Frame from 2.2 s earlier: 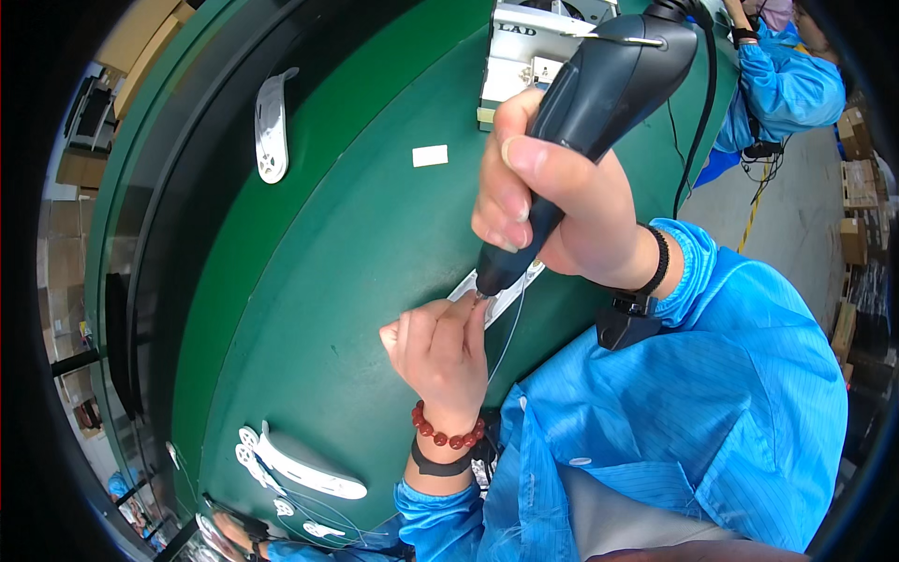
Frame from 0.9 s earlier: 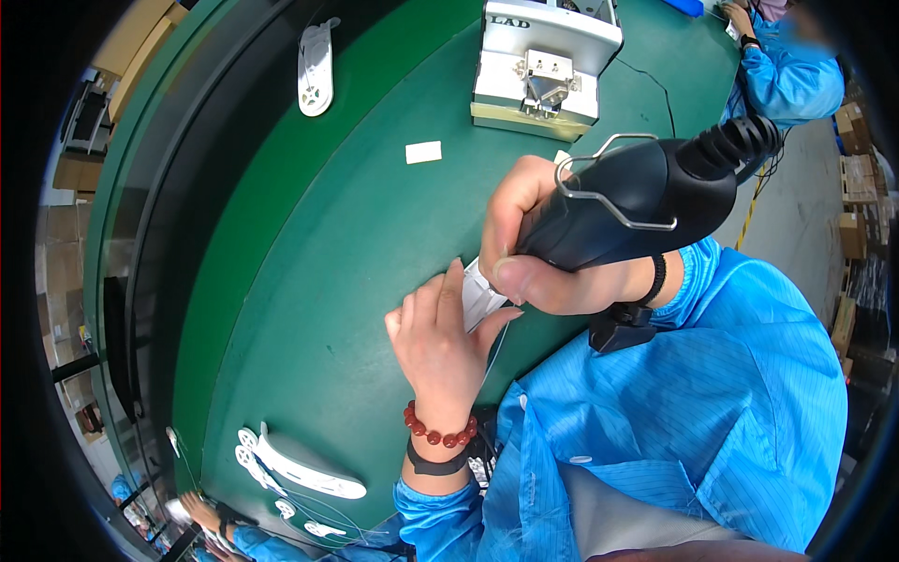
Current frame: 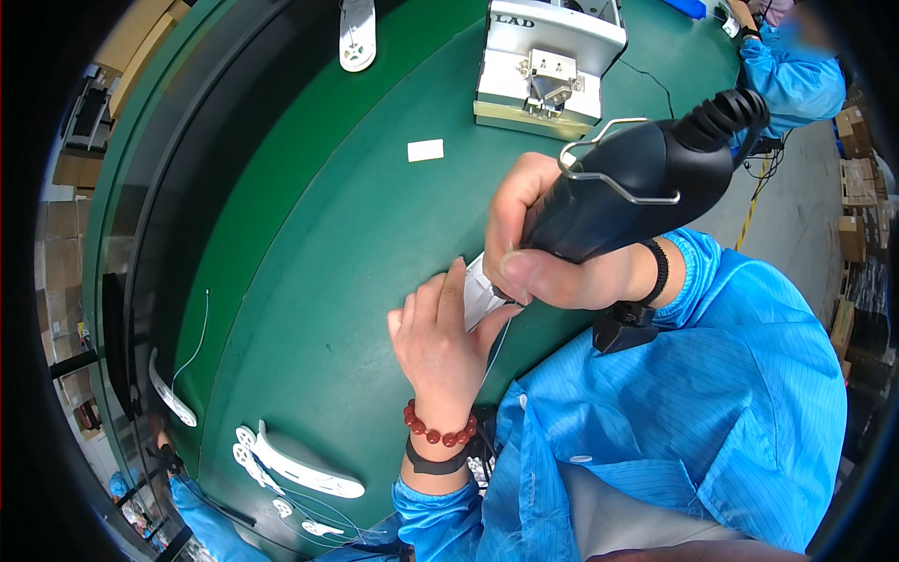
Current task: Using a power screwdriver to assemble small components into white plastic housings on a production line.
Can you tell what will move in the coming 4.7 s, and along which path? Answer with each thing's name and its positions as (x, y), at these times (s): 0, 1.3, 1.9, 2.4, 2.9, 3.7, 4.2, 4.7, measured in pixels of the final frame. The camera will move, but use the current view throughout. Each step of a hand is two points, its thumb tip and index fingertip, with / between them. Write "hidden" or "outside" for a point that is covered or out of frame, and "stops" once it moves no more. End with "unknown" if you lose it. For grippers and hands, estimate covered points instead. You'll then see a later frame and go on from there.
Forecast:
black power screwdriver: (618, 190) (694, 155) (679, 189) (654, 177) (654, 193) (751, 11) outside outside
white plastic housing with wire: hidden (542, 271) outside stops
white plastic housing with wire: (357, 31) (357, 31) (357, 31) outside (203, 182) (404, 377) (444, 338) (455, 338)
right hand: (500, 269)/(510, 232) (594, 239)/(591, 210) (620, 220)/(625, 174) (598, 231)/(605, 169) (590, 260)/(591, 202) outside outside outside

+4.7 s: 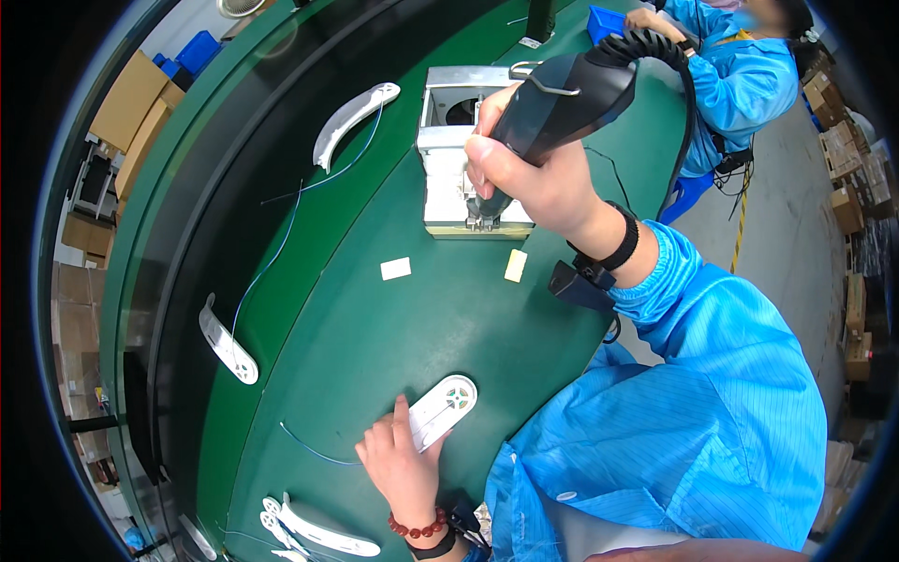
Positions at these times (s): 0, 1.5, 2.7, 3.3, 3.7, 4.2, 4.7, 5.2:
black power screwdriver: (555, 112) (539, 290) (535, 200) (483, 198) (474, 197) (491, 309) (530, 376) (559, 388)
white plastic housing with wire: (434, 413) (475, 375) (463, 386) (457, 390) (455, 389) (453, 391) (453, 388) (463, 379)
left hand: (443, 438)/(399, 400) (488, 398)/(433, 367) (471, 412)/(422, 393) (466, 416)/(418, 395) (461, 415)/(414, 395) (458, 419)/(410, 397) (462, 412)/(415, 391) (473, 402)/(425, 378)
right hand: (473, 152)/(479, 133) (452, 346)/(459, 320) (442, 223)/(446, 200) (405, 228)/(414, 218) (392, 235)/(404, 223) (419, 343)/(429, 319) (457, 409)/(457, 384) (469, 418)/(474, 397)

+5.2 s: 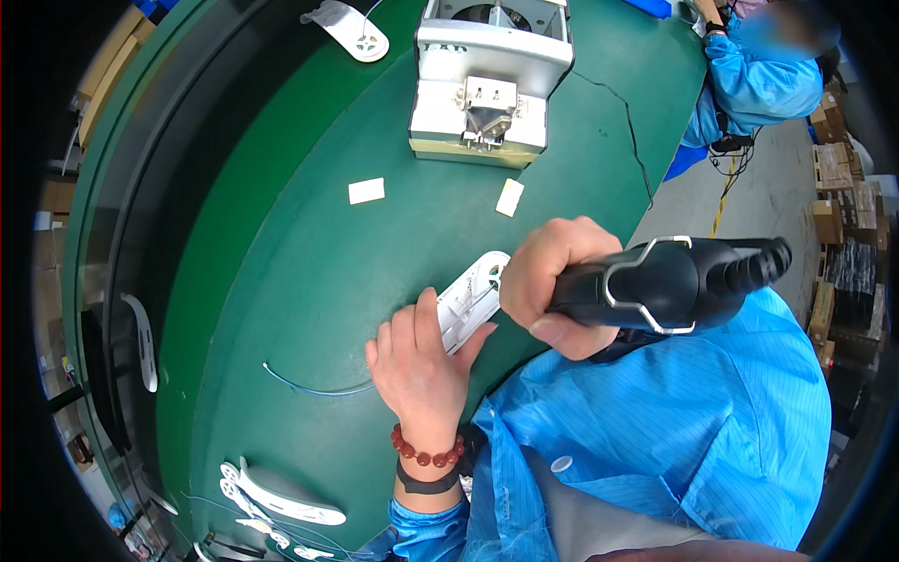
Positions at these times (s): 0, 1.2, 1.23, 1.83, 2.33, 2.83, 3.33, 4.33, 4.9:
black power screwdriver: (646, 288) outside outside (684, 234) (679, 231) (697, 203) (698, 194) (702, 228) (684, 221)
white plastic housing with wire: (465, 303) (492, 281) (491, 281) (484, 283) (483, 286) (486, 287) (480, 286) (480, 285) (481, 294)
left hand: (484, 328)/(430, 294) (507, 310)/(451, 276) (507, 311)/(451, 277) (498, 307)/(456, 271) (508, 305)/(453, 271) (519, 311)/(471, 272) (496, 319)/(489, 316) (497, 322)/(490, 316) (509, 312)/(459, 274)
right hand: (520, 333)/(530, 302) outside/(562, 1) outside/(557, 2) (581, 309)/(577, 257) (566, 302)/(568, 258) (608, 277)/(601, 228) (611, 255)/(602, 218) (591, 317)/(589, 261) (565, 294)/(569, 243)

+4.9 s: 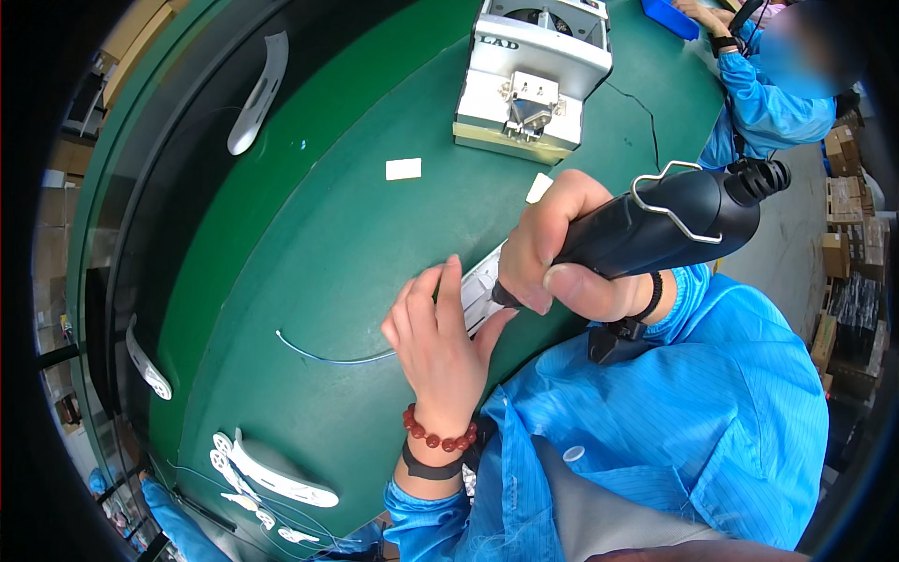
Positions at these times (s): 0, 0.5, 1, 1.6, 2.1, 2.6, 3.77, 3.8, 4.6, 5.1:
black power screwdriver: (649, 228) (658, 205) (654, 209) (657, 205) (659, 213) (655, 207) (663, 302) (662, 306) (624, 190) (469, 228)
white plastic housing with wire: (476, 288) (480, 287) (481, 287) (482, 288) (483, 293) (484, 288) (481, 303) (480, 303) (467, 260) outside
left hand: (500, 308)/(457, 268) (497, 314)/(449, 263) (496, 313)/(449, 264) (497, 314)/(450, 264) (497, 315)/(450, 266) (497, 314)/(451, 265) (499, 320)/(449, 273) (497, 320)/(449, 274) (433, 299)/(383, 253) (258, 117)/(257, 107)
right hand: (541, 284)/(547, 242) (565, 241)/(569, 208) (558, 249)/(564, 217) (572, 243)/(571, 213) (572, 252)/(572, 219) (563, 245)/(570, 212) (531, 334)/(549, 294) (531, 337)/(550, 297) (530, 251)/(536, 225) (444, 300)/(455, 293)

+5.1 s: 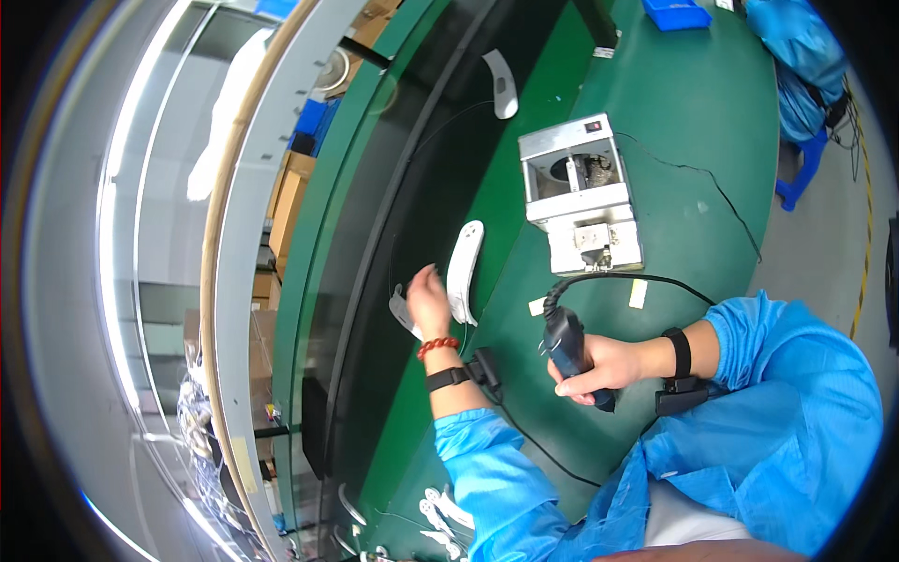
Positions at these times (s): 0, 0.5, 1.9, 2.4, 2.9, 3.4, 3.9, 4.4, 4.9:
black power screwdriver: (570, 351) (565, 372) (603, 190) (574, 213) (605, 330) (601, 320) (592, 319) (590, 248) (569, 260)
white plastic housing with wire: (403, 311) (404, 357) (582, 386) (598, 386) (591, 392) (591, 390) (589, 393) (579, 402) (574, 407)
left hand: (432, 282)/(428, 273) (410, 377)/(403, 376) (600, 398)/(564, 379) (617, 400)/(580, 376) (614, 402)/(574, 379) (614, 403)/(573, 380) (613, 403)/(572, 382) (596, 416)/(564, 398) (591, 422)/(564, 405)
right hand: (558, 397)/(568, 391) (557, 418)/(564, 409) (556, 236)/(558, 219) (539, 249)/(559, 252) (558, 374)/(561, 353) (556, 366)/(562, 346) (552, 364)/(560, 348) (547, 264)/(549, 252) (526, 283)/(532, 276)

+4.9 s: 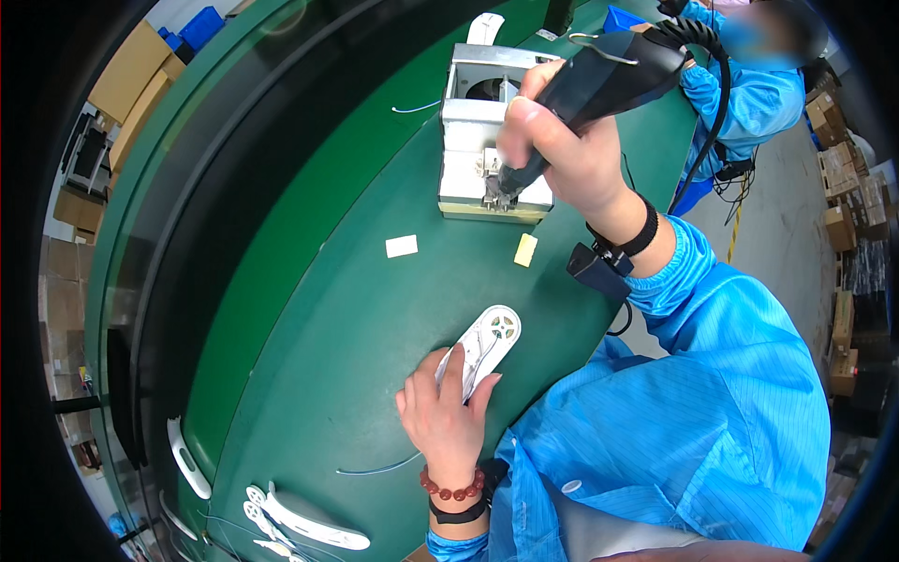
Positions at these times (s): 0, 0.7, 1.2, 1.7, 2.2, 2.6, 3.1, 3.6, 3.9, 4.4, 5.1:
black power screwdriver: (597, 90) (604, 246) (605, 277) (605, 283) (602, 296) (643, 136) (611, 96) (636, 98) (639, 98) (621, 340) (530, 423)
white plastic housing with wire: (480, 350) (471, 346) (470, 348) (470, 344) (471, 344) (474, 351) (480, 349) (484, 356) (488, 363) (468, 394) (440, 436)
left hand: (491, 378)/(457, 351) (480, 386)/(475, 366) (480, 387)/(475, 366) (480, 382)/(472, 363) (483, 384)/(478, 361) (484, 387)/(479, 366) (487, 390)/(483, 367) (491, 396)/(488, 372) (495, 404)/(491, 382) (484, 424)/(489, 403) (459, 459)/(464, 441)
right hand: (515, 110)/(523, 107) (519, 294)/(527, 275) (518, 333)/(522, 308) (517, 330)/(523, 303) (513, 348)/(518, 317) (547, 155)/(560, 140) (521, 119)/(531, 107) (540, 116)/(549, 106) (544, 124)/(554, 113) (496, 419)/(500, 381) (428, 482)/(431, 453)

